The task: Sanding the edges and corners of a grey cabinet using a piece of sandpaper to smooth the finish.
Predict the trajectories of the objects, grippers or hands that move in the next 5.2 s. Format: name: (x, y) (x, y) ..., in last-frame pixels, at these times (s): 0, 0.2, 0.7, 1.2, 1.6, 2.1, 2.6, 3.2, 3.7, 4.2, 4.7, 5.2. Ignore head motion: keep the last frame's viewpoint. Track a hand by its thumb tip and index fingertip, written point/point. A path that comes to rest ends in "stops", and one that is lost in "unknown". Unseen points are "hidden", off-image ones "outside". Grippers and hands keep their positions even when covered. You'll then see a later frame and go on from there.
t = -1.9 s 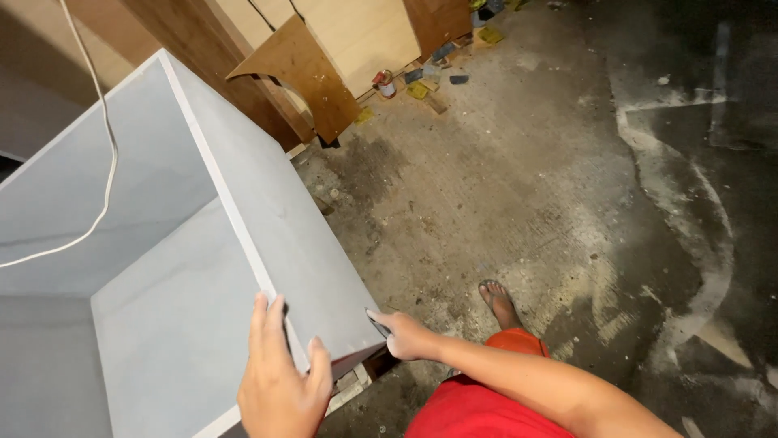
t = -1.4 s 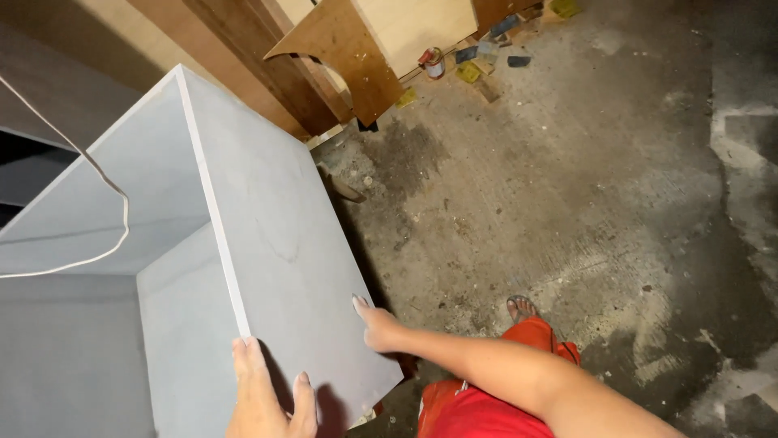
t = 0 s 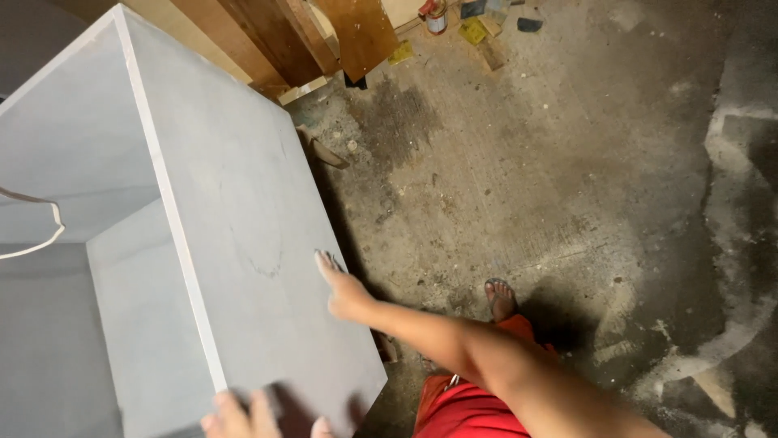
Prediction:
grey piece of sandpaper: (331, 262) (376, 341) (526, 184) (597, 55) outside outside outside outside outside outside outside outside
left hand: (318, 403)/(259, 380) (397, 365)/(341, 318) (447, 257)/(430, 247) (461, 215)/(453, 218) outside outside outside outside outside outside outside outside
right hand: (345, 298)/(320, 256) (369, 366)/(373, 365) (533, 188)/(517, 177) (614, 64)/(593, 54) outside outside outside outside outside outside outside outside

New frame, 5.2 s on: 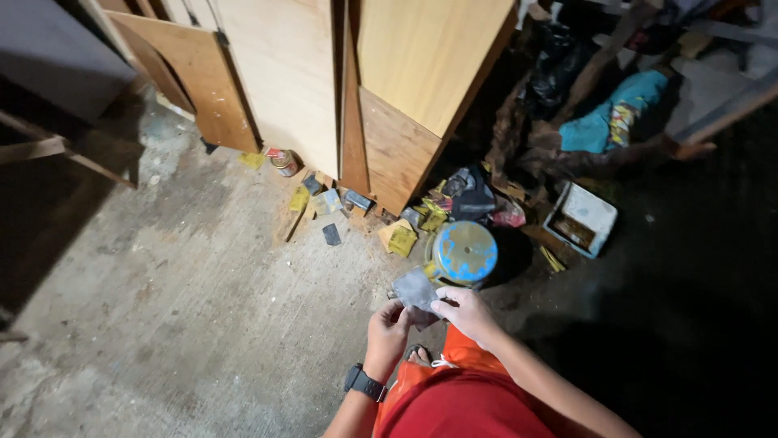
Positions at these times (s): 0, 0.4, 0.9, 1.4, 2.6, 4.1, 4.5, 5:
grey piece of sandpaper: (416, 292) (408, 242) (322, 241) (133, 252) outside outside outside outside
left hand: (410, 306)/(418, 310) (411, 258)/(417, 255) (310, 247)/(307, 247) (114, 256)/(114, 255) outside outside outside outside
right hand: (434, 304)/(430, 309) (420, 248)/(423, 249) (337, 246)/(340, 241) (136, 256)/(137, 250) outside outside outside outside

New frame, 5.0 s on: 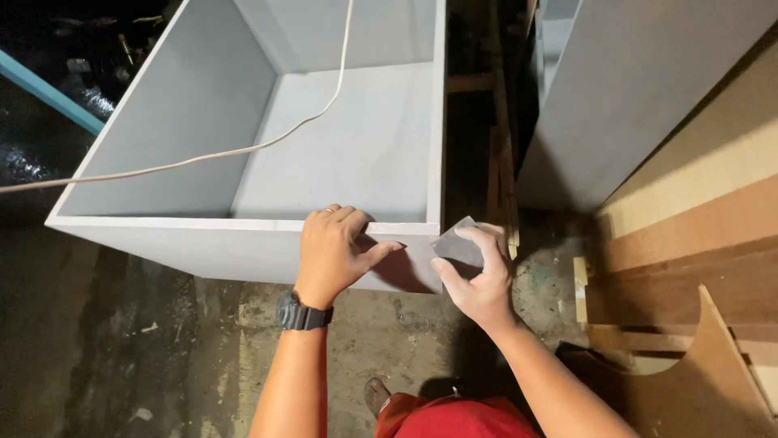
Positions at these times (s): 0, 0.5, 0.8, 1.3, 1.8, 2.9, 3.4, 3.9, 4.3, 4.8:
grey piece of sandpaper: (457, 245) (453, 242) (441, 244) (451, 248) (445, 244) (444, 239) (451, 248) stops
right hand: (436, 258)/(459, 231) (432, 237)/(455, 235) (423, 237)/(447, 242) (431, 243)/(455, 246) (425, 238)/(449, 242) (427, 232)/(450, 240) (432, 243)/(454, 250) (422, 238)/(446, 244) (428, 245)/(454, 251) (426, 240)/(450, 250)

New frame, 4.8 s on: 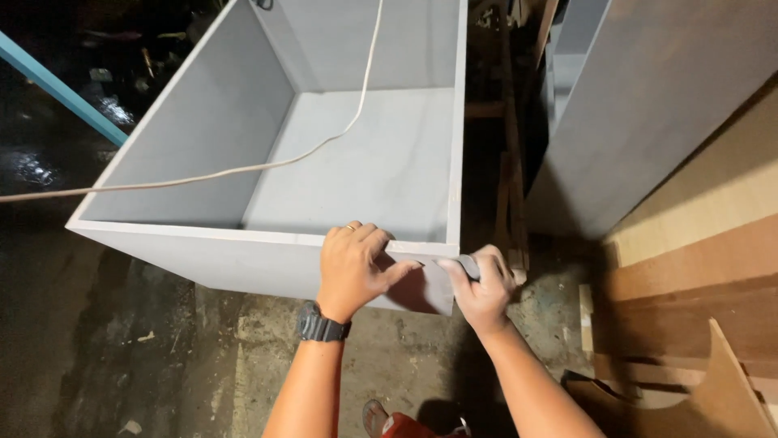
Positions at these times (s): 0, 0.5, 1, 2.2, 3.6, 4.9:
left hand: (415, 266)/(388, 249) (414, 266)/(388, 248) (415, 268)/(389, 249) (414, 269)/(387, 247) (394, 209)/(384, 211) (391, 207)/(383, 209)

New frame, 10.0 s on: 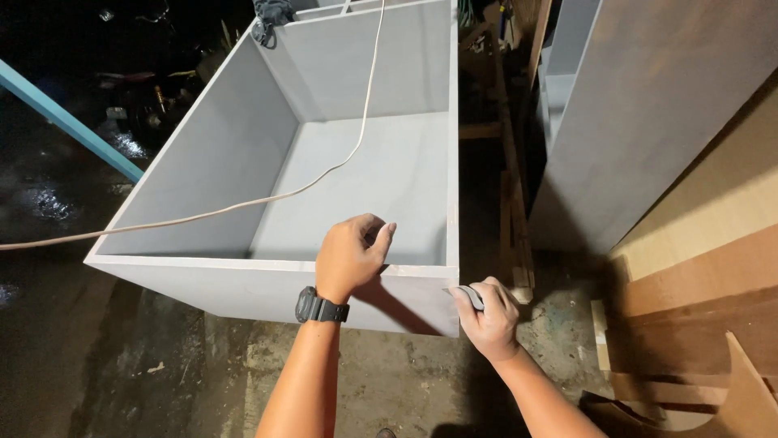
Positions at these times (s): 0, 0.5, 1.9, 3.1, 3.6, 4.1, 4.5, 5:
grey piece of sandpaper: (472, 296) (471, 292) (474, 302) (474, 296) (473, 283) (472, 283) (471, 280) (473, 294)
left hand: (390, 232)/(387, 234) (390, 233)/(386, 236) (414, 297)/(396, 263) (409, 271)/(398, 261) (392, 272)/(391, 268) (388, 271)/(390, 274) stops
right hand: (457, 286)/(468, 294) (454, 280)/(467, 286) (459, 293)/(471, 300) (460, 286)/(472, 295) (455, 272)/(469, 284) (455, 273)/(466, 280) (456, 271)/(469, 277) (456, 284)/(468, 292)

